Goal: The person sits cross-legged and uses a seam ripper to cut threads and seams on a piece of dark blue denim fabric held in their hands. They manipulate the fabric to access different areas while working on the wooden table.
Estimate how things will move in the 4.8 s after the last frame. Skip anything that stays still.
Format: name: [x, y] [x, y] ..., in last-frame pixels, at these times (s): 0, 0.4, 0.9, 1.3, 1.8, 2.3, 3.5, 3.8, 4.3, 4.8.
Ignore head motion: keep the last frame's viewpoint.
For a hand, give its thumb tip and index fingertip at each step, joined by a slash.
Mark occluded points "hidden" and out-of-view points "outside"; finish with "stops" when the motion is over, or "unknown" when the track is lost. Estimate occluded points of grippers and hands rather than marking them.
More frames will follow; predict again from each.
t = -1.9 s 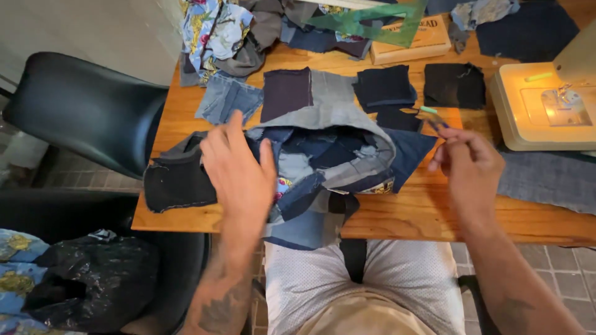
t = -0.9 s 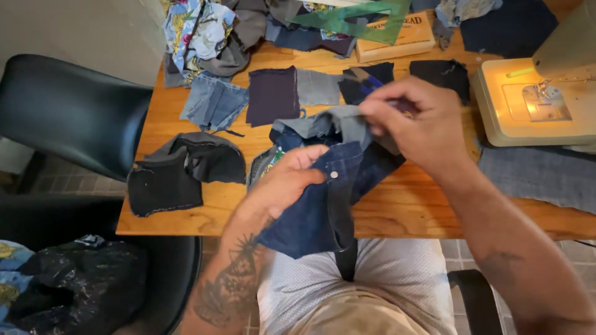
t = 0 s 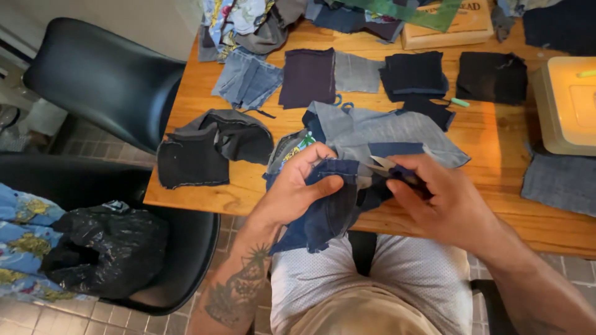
patchwork denim piece with floral panels: [345, 172] [355, 170] [355, 170] [354, 170] [355, 171] [356, 174] [363, 181] [364, 183] [370, 123] [379, 134]
blue-handled thread snips: [399, 173] [404, 177] [400, 184] [398, 185] [397, 184] [399, 185] [394, 189] [401, 189] [457, 148] [498, 103]
left hand: [341, 176]/[331, 171] [352, 179]/[343, 170] [352, 187]/[343, 176] [353, 189]/[345, 178] [356, 189]/[347, 180] [360, 186]/[351, 173] [365, 202]/[371, 174] [373, 202]/[381, 173] [393, 154]/[411, 99] [416, 104]/[419, 70]
right hand: [394, 187]/[391, 160] [402, 194]/[405, 176] [396, 196]/[401, 188] [397, 197]/[404, 190] [400, 196]/[408, 185] [401, 195]/[416, 191] [396, 197]/[415, 195] [406, 198]/[419, 196] [381, 161]/[448, 153] [441, 113]/[475, 116]

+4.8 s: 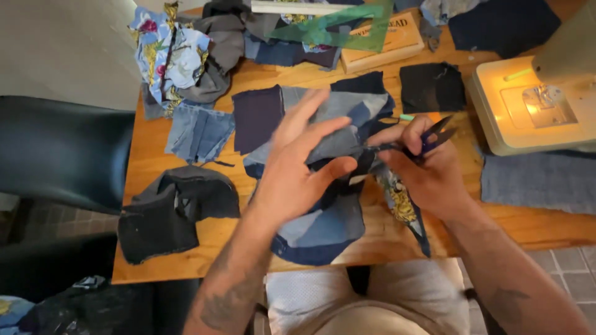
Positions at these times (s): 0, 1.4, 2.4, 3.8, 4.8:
patchwork denim piece with floral panels: [331, 181] [334, 156] [322, 156] [334, 161] [332, 161]
blue-handled thread snips: [432, 137] [409, 33] [449, 110] [423, 172] [422, 169]
left hand: [352, 162]/[351, 120] [361, 77]/[359, 74] [381, 122]/[382, 123] [397, 160]/[386, 168] [390, 156]/[381, 167]
right hand: [383, 151]/[414, 152] [376, 71]/[402, 57] [447, 118]/[452, 103] [417, 179]/[420, 196] [420, 176]/[423, 208]

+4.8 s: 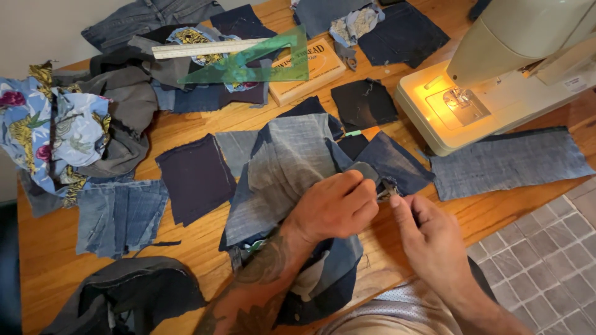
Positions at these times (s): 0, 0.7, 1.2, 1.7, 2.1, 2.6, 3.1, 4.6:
patchwork denim piece with floral panels: [307, 214] [299, 214] [307, 234] [317, 228] [320, 229] [319, 229] [320, 228] [313, 229]
blue-handled thread snips: [393, 191] [414, 161] [399, 153] [397, 181] [377, 170] [367, 166] [360, 147] [361, 155]
left hand: [370, 194]/[361, 206] [378, 188]/[367, 194] [366, 170]/[327, 175] [358, 165]/[348, 157] [351, 146]/[335, 152] [342, 148]/[339, 146] [343, 145]/[339, 147] [341, 151]/[329, 157]
right hand: [394, 199]/[407, 230] [387, 171]/[389, 170] [366, 153]/[368, 146] [374, 157]/[371, 152] [375, 175]/[372, 168] [360, 169]/[365, 176] [361, 152]/[365, 171] [369, 158]/[368, 177]

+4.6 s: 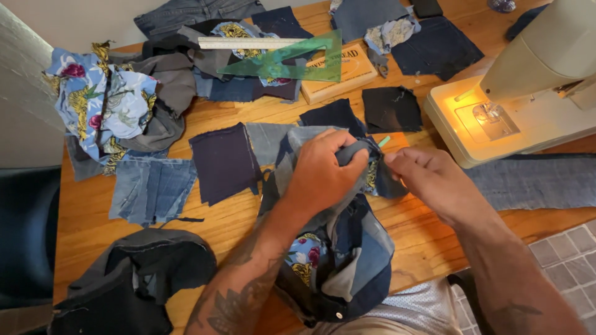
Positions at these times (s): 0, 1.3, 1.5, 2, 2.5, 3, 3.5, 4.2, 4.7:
blue-handled thread snips: [386, 156] [378, 165] [375, 163] [408, 166] [399, 147] [406, 152] [410, 153] [409, 169] [405, 170]
left hand: [367, 150]/[354, 154] [359, 157]/[349, 159] [359, 156]/[347, 159] [355, 154]/[346, 162] [367, 151]/[354, 136] [373, 168]/[375, 156] [375, 157]/[376, 160] [372, 163]/[370, 168] [372, 170]/[376, 173]
right hand: [393, 160]/[390, 178] [386, 166]/[386, 188] [383, 166]/[383, 187] [375, 174]/[393, 174] [383, 155]/[384, 161] [391, 168]/[386, 165] [395, 168]/[389, 163] [417, 183]/[409, 160] [418, 182]/[407, 163]

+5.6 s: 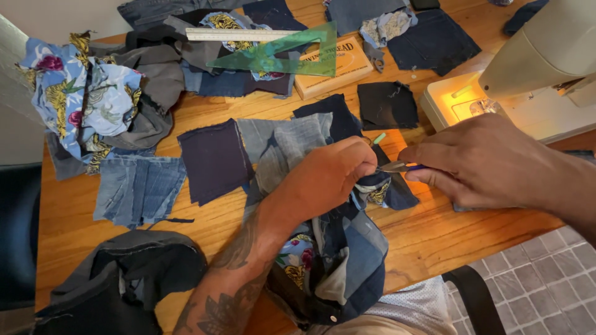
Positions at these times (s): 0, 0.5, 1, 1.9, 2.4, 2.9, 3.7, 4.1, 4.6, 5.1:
blue-handled thread snips: [404, 167] [404, 167] [416, 157] [433, 161] [415, 174] [406, 169] [403, 169] [397, 161] stops
left hand: [370, 164]/[367, 172] [373, 167]/[371, 170] [375, 164]/[383, 159] [388, 168]/[379, 164] [371, 162]/[376, 157] [374, 169]/[380, 153] [373, 165]/[371, 153] [373, 157]/[373, 167] stops
right hand: [417, 177]/[405, 159] [415, 179]/[401, 161] [391, 169]/[384, 161] [405, 159]/[412, 160] [414, 181]/[414, 182] [406, 176]/[406, 181] [405, 175]/[406, 179] [403, 164]/[400, 185] [400, 165]/[392, 187] [405, 161]/[392, 191]

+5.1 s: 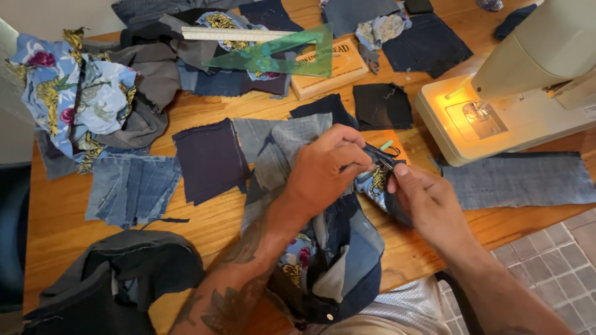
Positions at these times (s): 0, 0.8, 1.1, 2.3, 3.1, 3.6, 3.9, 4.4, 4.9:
patchwork denim piece with floral panels: [319, 219] [321, 218] [320, 217] [330, 219] [330, 226] [334, 228] [335, 230] [344, 248] [346, 257]
blue-handled thread snips: [391, 164] [421, 152] [416, 138] [400, 135] [405, 178] [403, 175] [394, 165] [402, 188] [405, 196]
left hand: [372, 158]/[369, 165] [379, 161]/[376, 155] [377, 158]/[373, 153] [374, 157]/[370, 144] [376, 163]/[374, 151] [377, 165]/[374, 154] [379, 165]/[377, 156] [390, 194]/[385, 184] [391, 204]/[387, 195]
right hand: [400, 163]/[388, 193] [387, 155]/[389, 151] [390, 142]/[390, 142] [379, 140]/[379, 139] [398, 174]/[397, 183] [397, 171]/[395, 182] [400, 168]/[396, 185] [406, 191]/[406, 210] [410, 199]/[408, 221]

